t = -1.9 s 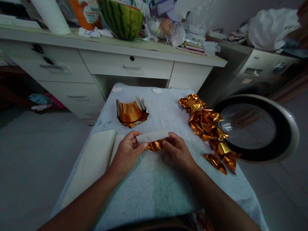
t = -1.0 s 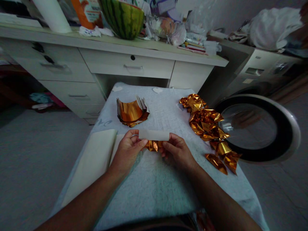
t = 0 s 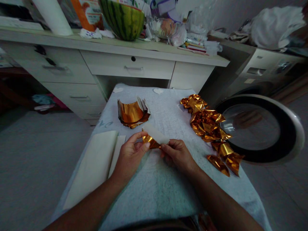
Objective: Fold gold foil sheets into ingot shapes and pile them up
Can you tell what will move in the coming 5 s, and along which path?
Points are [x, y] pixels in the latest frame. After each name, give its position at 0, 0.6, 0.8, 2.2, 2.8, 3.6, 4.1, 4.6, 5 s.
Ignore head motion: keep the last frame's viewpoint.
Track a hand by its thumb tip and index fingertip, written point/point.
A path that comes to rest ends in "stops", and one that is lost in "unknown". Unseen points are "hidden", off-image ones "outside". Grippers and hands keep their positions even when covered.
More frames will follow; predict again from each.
gold foil sheet with white backing: [154, 138] [151, 140] [153, 144] [151, 147] stops
left hand: [151, 143]/[148, 135] [148, 143]/[147, 132] [150, 144]/[152, 134] [147, 153]/[154, 143] [145, 156]/[149, 157] [149, 157]/[149, 157] stops
right hand: [160, 143]/[162, 155] [168, 154]/[162, 142] [166, 154]/[158, 153] [152, 154]/[153, 155] [152, 155]/[153, 155] [156, 154]/[154, 155] [155, 153]/[154, 155] [155, 154]/[154, 153] [154, 156]/[153, 150]

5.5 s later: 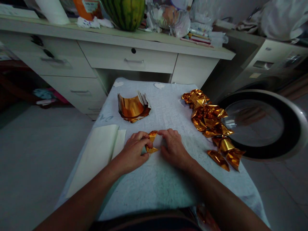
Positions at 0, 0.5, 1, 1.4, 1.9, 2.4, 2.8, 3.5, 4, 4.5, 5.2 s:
gold foil sheet with white backing: [152, 141] [151, 142] [152, 144] [154, 143] [158, 135] [156, 137] [154, 141] [154, 137] [156, 138] stops
left hand: [148, 153]/[152, 149] [150, 147]/[149, 144] [150, 150]/[151, 134] [149, 149]/[153, 134] [149, 141]/[150, 135] [146, 138]/[148, 135] [144, 137]/[147, 133] [148, 142]/[151, 134] [148, 144]/[155, 136] [152, 148]/[159, 142] [155, 147]/[160, 147]
right hand: [164, 147]/[157, 135] [158, 138]/[153, 136] [161, 139]/[157, 137] [162, 138]/[160, 140] [164, 133]/[165, 135] [162, 136]/[163, 135] [160, 138]/[159, 133] [161, 140]/[160, 141] [161, 149]/[159, 143] [163, 154]/[160, 145] [166, 154]/[160, 145]

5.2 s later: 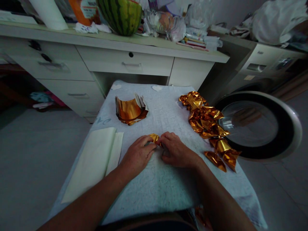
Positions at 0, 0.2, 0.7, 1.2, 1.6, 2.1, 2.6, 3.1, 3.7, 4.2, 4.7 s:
right hand: [164, 156]/[158, 147] [162, 155]/[157, 148] [162, 155]/[160, 147] [162, 151]/[160, 148] [160, 149]/[158, 148] [161, 148]/[158, 145] [163, 147]/[158, 148] [162, 146]/[158, 147] [163, 145]/[157, 144] [163, 145]/[158, 147] [160, 147]/[159, 147]

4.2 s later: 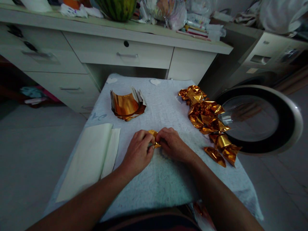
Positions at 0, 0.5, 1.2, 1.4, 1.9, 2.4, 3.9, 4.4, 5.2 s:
left hand: [150, 147]/[154, 145] [150, 146]/[155, 145] [149, 148]/[155, 145] [149, 148]/[155, 145] [149, 150]/[156, 145] [151, 150]/[155, 146] [140, 142]/[144, 136] [146, 144]/[148, 146] [146, 140]/[146, 143]

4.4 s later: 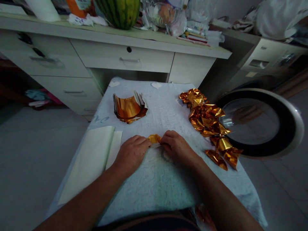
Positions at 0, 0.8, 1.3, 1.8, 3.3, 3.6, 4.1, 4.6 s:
left hand: [147, 146]/[149, 148] [147, 143]/[148, 145] [146, 142]/[145, 144] [146, 142]/[143, 145] [144, 143]/[149, 143] [149, 143]/[148, 143] [141, 144]/[148, 143] [141, 144]/[149, 143]
right hand: [163, 144]/[160, 147] [162, 142]/[160, 143] [162, 140]/[161, 141] [160, 138]/[162, 141] [160, 139]/[157, 142] [154, 140]/[157, 141] [152, 140]/[157, 140] [162, 140]/[163, 134]

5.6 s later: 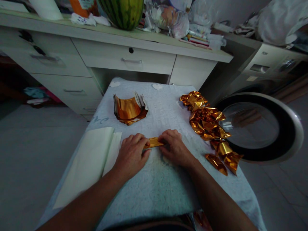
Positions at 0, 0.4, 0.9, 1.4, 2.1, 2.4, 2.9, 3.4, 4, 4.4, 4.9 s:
left hand: [148, 150]/[149, 146] [147, 146]/[152, 141] [147, 144]/[152, 142] [148, 145]/[152, 142] [144, 142]/[150, 141] [144, 143]/[151, 141] [147, 141]/[152, 142] [146, 141]/[151, 143] [146, 143]/[152, 142] [145, 141]/[150, 143] [144, 142]/[150, 138]

